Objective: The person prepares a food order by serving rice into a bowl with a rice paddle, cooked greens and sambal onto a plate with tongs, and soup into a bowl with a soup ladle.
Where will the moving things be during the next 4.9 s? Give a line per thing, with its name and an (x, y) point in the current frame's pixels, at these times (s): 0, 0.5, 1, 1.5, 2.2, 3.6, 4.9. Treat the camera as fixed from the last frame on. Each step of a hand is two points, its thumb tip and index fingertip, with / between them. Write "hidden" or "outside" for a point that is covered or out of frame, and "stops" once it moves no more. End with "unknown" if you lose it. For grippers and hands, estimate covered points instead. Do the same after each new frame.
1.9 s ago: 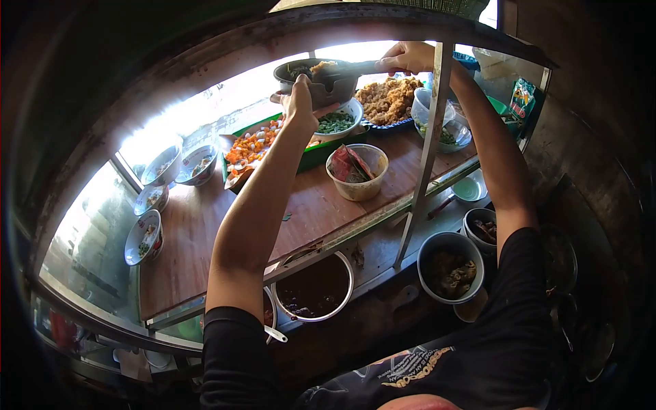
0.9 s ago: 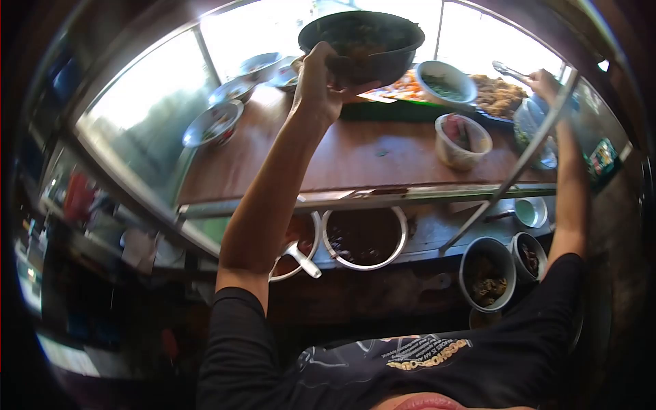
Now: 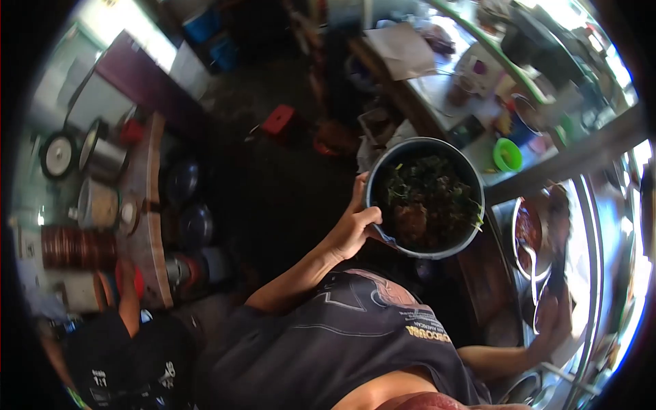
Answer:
grey metal bowl of cooked greens and sambal: (424, 197) (232, 151) (175, 147) (136, 173) (117, 206) (115, 221) (89, 294)
metal tongs with red handle: (559, 251) (271, 120) (179, 128) (135, 146) (106, 187) (106, 201) (89, 271)
left hand: (377, 218)/(377, 174) (222, 181)/(206, 167) (174, 165)/(162, 168) (138, 185)/(132, 192) (123, 207)/(122, 222) (122, 219)/(124, 234) (90, 294)/(92, 299)
right hand: (555, 295)/(563, 281) (285, 112)/(281, 107) (180, 114)/(177, 114) (134, 134)/(133, 135) (102, 175)/(104, 177) (103, 191)/(102, 193) (84, 264)/(82, 263)

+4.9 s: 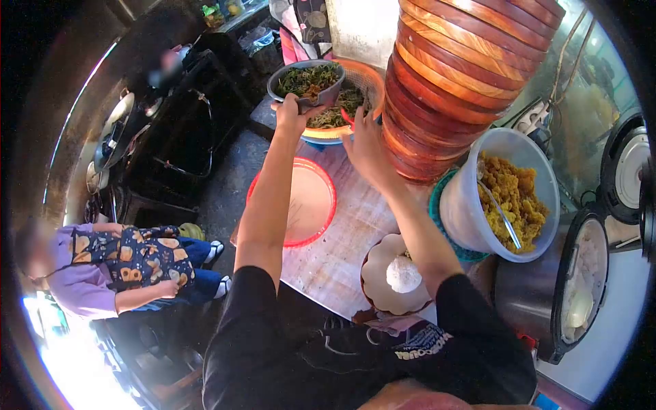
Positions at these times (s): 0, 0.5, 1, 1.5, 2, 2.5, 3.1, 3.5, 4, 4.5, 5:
grey metal bowl of cooked greens and sambal: (306, 84) (329, 73) (324, 77) (317, 82) (315, 87) hidden hidden hidden hidden hidden hidden
left hand: (297, 95)/(292, 91) (314, 72)/(315, 76) (305, 77)/(308, 79) (294, 85)/(298, 90) (283, 106)/(285, 113) (283, 332)/(283, 327) (317, 393)/(318, 388) (283, 405)/(287, 400) outside unknown
right hand: (348, 130)/(360, 116) (409, 255)/(411, 241) (412, 247)/(415, 233) (411, 250)/(413, 234) (409, 262)/(408, 253) (395, 309)/(401, 301) (321, 383)/(330, 378) (269, 388)/(274, 385) (199, 389)/(203, 386) (147, 396)/(148, 395) (151, 390)/(153, 388)

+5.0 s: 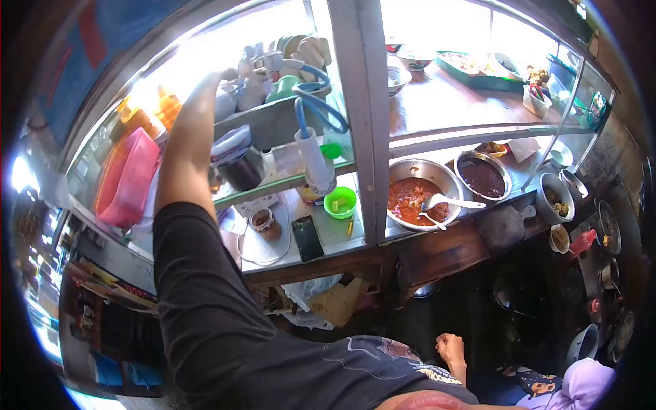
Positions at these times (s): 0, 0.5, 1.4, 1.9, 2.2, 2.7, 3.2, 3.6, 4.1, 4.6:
small white soup bowl: hidden (225, 59) (517, 143) (493, 87) (485, 86) stops
metal spoon: hidden hidden hidden hidden hidden (472, 67) (480, 67) (482, 65) (486, 56) (484, 63)
left hand: (234, 69)/(234, 67) (220, 63)/(219, 58) (509, 164)/(502, 158) (490, 97)/(493, 92) (477, 99)/(478, 72) (485, 100)/(468, 74) stops
right hand: (440, 337)/(438, 338) (447, 308)/(446, 308) (520, 83)/(518, 81) (473, 66)/(471, 66) (469, 66)/(467, 66) (477, 68)/(475, 69) (483, 69)/(480, 70) (488, 70)/(484, 70) (499, 63)/(498, 64) (507, 62)/(506, 64)

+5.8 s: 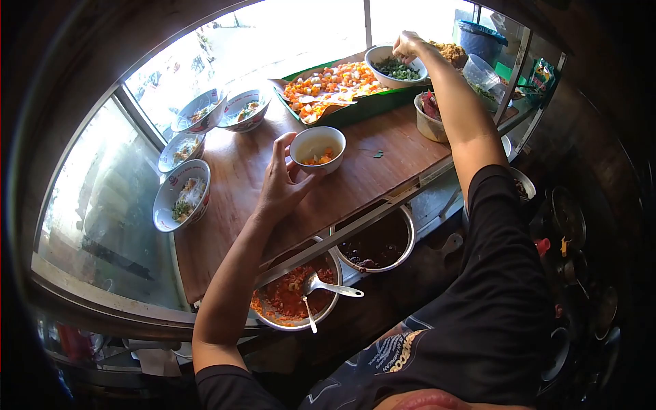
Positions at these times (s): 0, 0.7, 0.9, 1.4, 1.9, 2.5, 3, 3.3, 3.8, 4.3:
green herb sprig: hidden (397, 63) (393, 59) (400, 65) (394, 56) (397, 45) (401, 52) (395, 52) stops
left hand: (324, 174)/(299, 135) (324, 174)/(300, 135) (324, 174)/(300, 135) (325, 174)/(302, 137) (315, 162)/(292, 131) (403, 39)/(398, 40) (393, 48)/(393, 45) (391, 45)/(390, 41) (389, 45)/(390, 42) (390, 46)/(386, 48)
right hand: (395, 57)/(393, 57) (396, 58)/(393, 56) (394, 51)/(391, 49) (404, 59)/(403, 58) (396, 51)/(396, 48) (393, 42)/(393, 37) (401, 48)/(399, 47) (394, 46)/(396, 46) stops

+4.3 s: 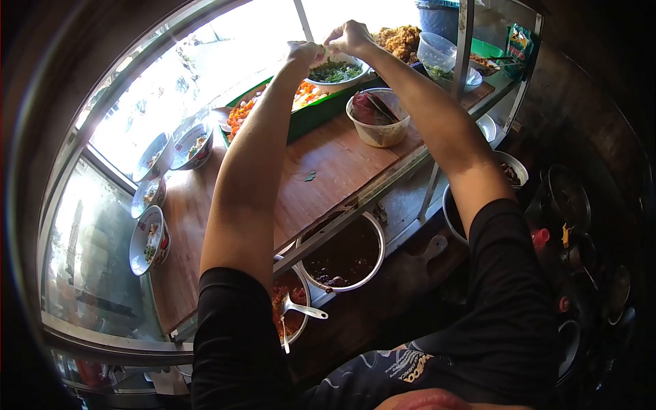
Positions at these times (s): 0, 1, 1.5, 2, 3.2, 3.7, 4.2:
small white soup bowl: (224, 192) (224, 192) (224, 192) (233, 200) (241, 325) (260, 392) outside
left hand: (323, 46)/(320, 50) (311, 57)/(309, 52) (220, 98)/(228, 93) (258, 217)/(226, 173) (233, 327)/(229, 290) (257, 399)/(255, 381) outside
right hand: (328, 47)/(325, 44) (327, 63)/(323, 62) (281, 61)/(278, 61) (249, 176)/(240, 178) (258, 287)/(245, 272) (264, 361)/(263, 360) (166, 364)/(163, 365)

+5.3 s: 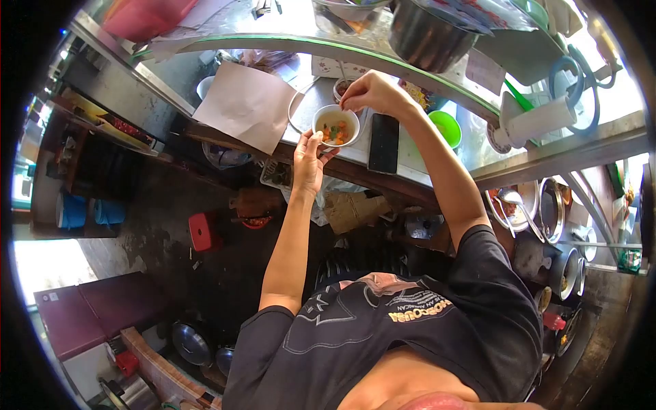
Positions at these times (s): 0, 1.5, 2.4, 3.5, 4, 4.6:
small white soup bowl: (335, 126) (503, 298) (513, 305) (537, 258) stops
left hand: (319, 134)/(321, 127) (488, 291)/(488, 280) (516, 308)/(515, 299) outside unknown
right hand: (351, 108)/(345, 103) (509, 317)/(513, 314) (524, 314)/(525, 307) (539, 275)/(536, 275) unknown

